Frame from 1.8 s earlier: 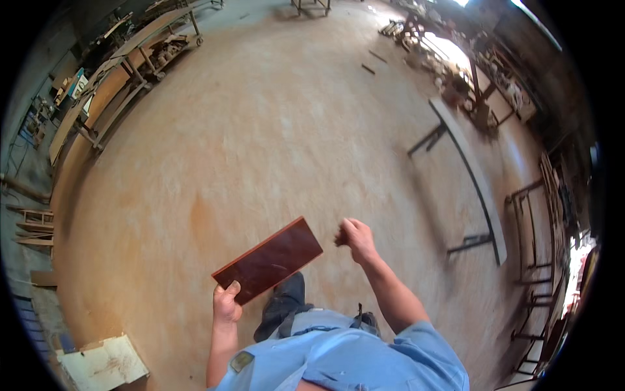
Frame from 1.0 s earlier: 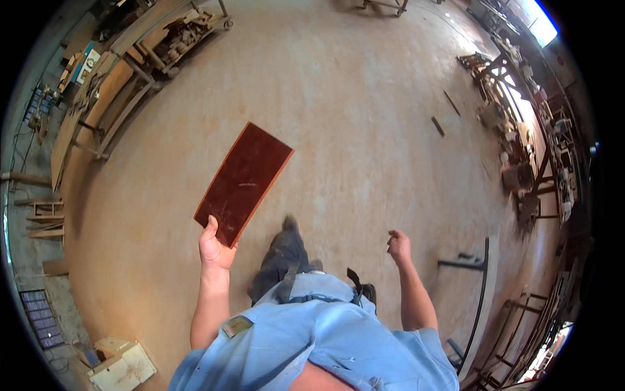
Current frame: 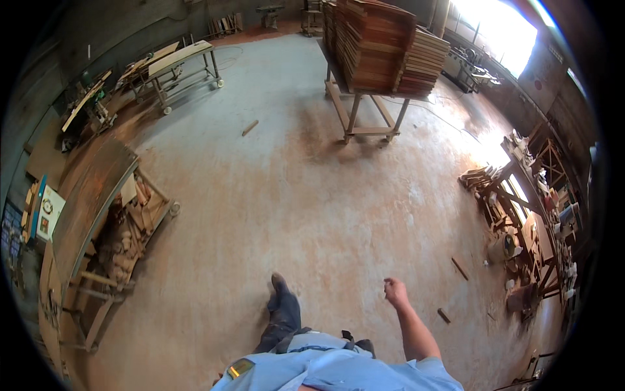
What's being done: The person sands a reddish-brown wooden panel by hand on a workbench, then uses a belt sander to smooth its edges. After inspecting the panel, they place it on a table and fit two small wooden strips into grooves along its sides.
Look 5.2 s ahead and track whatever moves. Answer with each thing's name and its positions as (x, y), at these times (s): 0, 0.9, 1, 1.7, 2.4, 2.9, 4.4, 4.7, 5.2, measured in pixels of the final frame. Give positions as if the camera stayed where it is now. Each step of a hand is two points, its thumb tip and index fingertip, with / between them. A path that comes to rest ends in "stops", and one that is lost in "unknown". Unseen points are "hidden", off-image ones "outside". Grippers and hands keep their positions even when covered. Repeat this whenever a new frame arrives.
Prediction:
glossy reddish-brown wooden panel with a scratch mark: hidden hidden hidden (254, 89) (260, 54) hidden (316, 35) (316, 36) (322, 34)
left hand: (233, 371)/(230, 372) (239, 160)/(235, 163) (239, 158)/(236, 162) (251, 88)/(249, 90) (256, 54)/(255, 55) (261, 54)/(262, 55) (313, 32)/(313, 33) (313, 32)/(313, 34) (319, 31)/(319, 32)
right hand: (386, 284)/(385, 278) (313, 107)/(313, 111) (311, 106)/(311, 110) (305, 75)/(305, 78) (302, 64)/(301, 65) (299, 40)/(299, 42) (361, 34)/(360, 36) (371, 36)/(370, 38) (375, 37)/(375, 38)

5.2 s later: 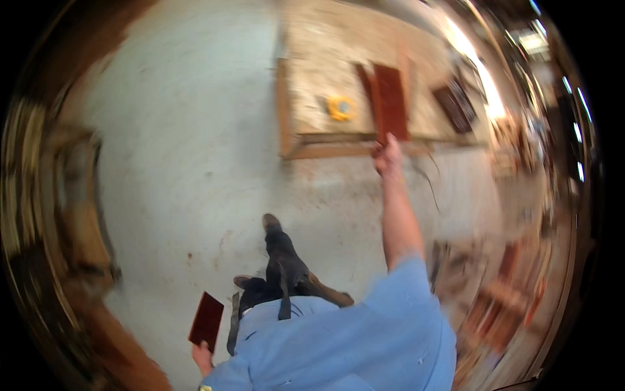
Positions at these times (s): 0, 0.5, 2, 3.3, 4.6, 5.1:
glossy reddish-brown wooden panel with a scratch mark: (206, 322) (193, 343) (86, 343) (33, 297) stops
plain reddish-brown wooden panel: (390, 103) hidden (23, 247) (23, 247) hidden hidden
left hand: (204, 342)/(198, 337) (198, 357)/(198, 355) (90, 353)/(91, 351) (37, 305)/(37, 302) (46, 318)/(48, 324) (32, 298)/(34, 305)
right hand: (390, 134)/(387, 135) (327, 225)/(325, 235) (43, 288)/(42, 283) (27, 293)/(26, 291) (33, 303)/(31, 303) (32, 303)/(32, 305)

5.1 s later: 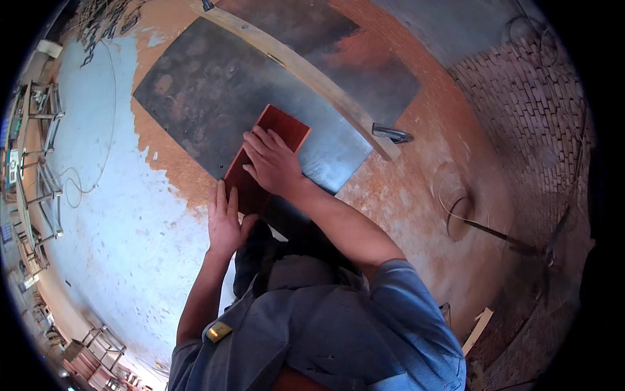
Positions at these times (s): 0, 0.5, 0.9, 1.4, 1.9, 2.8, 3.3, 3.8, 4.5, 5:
glossy reddish-brown wooden panel with a scratch mark: (266, 159) (274, 146) (286, 128) (282, 123) (270, 114) (259, 102) (245, 90) (243, 87) (234, 82) (211, 83)
left hand: (251, 216)/(234, 188) (260, 196)/(249, 169) (270, 176)/(261, 150) (268, 173)/(257, 147) (256, 160)/(244, 133) (242, 145)/(231, 118) (230, 133)/(217, 105) (228, 126)/(214, 100) (221, 117)/(207, 91) (152, 123)/(152, 125)
right hand: (249, 166)/(249, 141) (263, 148)/(263, 125) (274, 127)/(274, 107) (267, 126)/(266, 111) (253, 117)/(254, 99) (239, 107)/(241, 88) (225, 98)/(228, 78) (220, 94)/(224, 74) (213, 87)/(219, 70) (202, 78)/(203, 61)

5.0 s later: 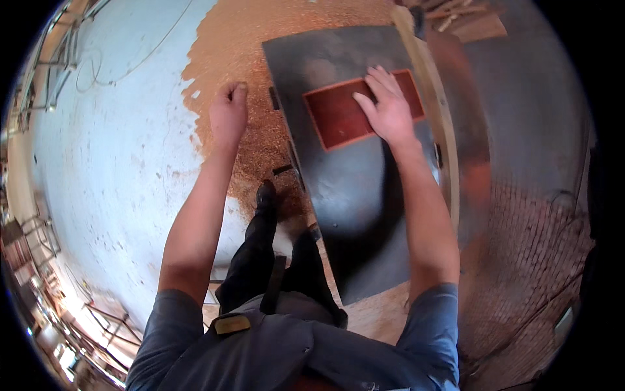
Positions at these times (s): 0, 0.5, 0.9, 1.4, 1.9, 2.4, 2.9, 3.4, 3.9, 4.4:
glossy reddish-brown wooden panel with a scratch mark: (363, 109) (356, 106) (291, 129) (117, 168) (59, 181) (31, 183) (16, 172) (11, 168) (9, 167) (7, 181)
left hand: (255, 90)/(246, 88) (275, 96)/(284, 101) (244, 139)/(255, 129) (103, 198)/(108, 184) (54, 208)/(55, 201) (26, 201)/(29, 200) (15, 186)/(19, 184) (13, 182)/(15, 179) (10, 175)/(10, 173) (8, 183)/(9, 182)
right hand: (358, 96)/(369, 77) (350, 97)/(359, 77) (270, 124)/(280, 102) (147, 143)/(152, 124) (70, 148)/(70, 146) (38, 149)/(38, 151) (16, 163)/(18, 165) (10, 165)/(11, 167) (8, 166)/(10, 166) (7, 179)/(8, 180)

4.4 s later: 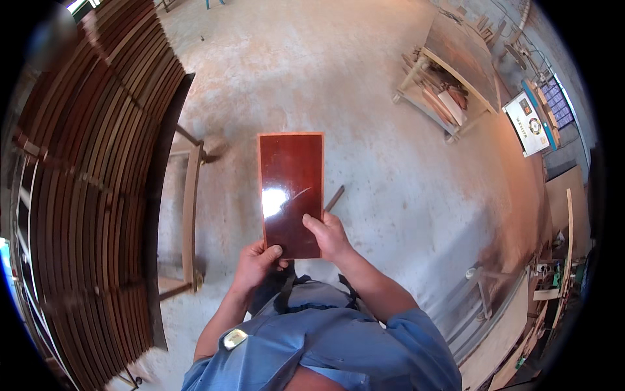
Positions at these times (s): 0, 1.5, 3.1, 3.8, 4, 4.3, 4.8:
glossy reddish-brown wooden panel with a scratch mark: (291, 195) (344, 33) outside outside outside outside outside
left hand: (281, 248)/(285, 251) outside outside outside outside outside outside
right hand: (306, 218)/(298, 211) (344, 35)/(346, 37) outside outside outside outside outside

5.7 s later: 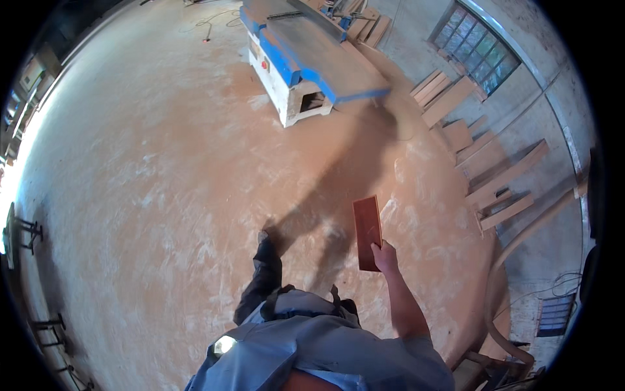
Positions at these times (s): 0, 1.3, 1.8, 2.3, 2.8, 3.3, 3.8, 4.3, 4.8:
glossy reddish-brown wooden panel with a scratch mark: (368, 234) (337, 31) (334, 33) (329, 32) (324, 29) (315, 19) (312, 18) (309, 15) (304, 12)
left hand: (233, 335)/(233, 336) (256, 73)/(257, 75) (261, 81)/(263, 83) (252, 84)/(253, 87) (251, 62)/(252, 65) (320, 16)/(322, 22) (320, 13)/(320, 22) (317, 11)/(316, 20) (311, 7)/(311, 16)
right hand: (373, 246)/(377, 246) (341, 29)/(347, 29) (336, 32)/(338, 31) (333, 33)/(336, 27) (331, 31)/(333, 28) (323, 25)/(325, 23) (318, 21)/(321, 19) (315, 19)/(317, 16) (310, 14)/(313, 14)

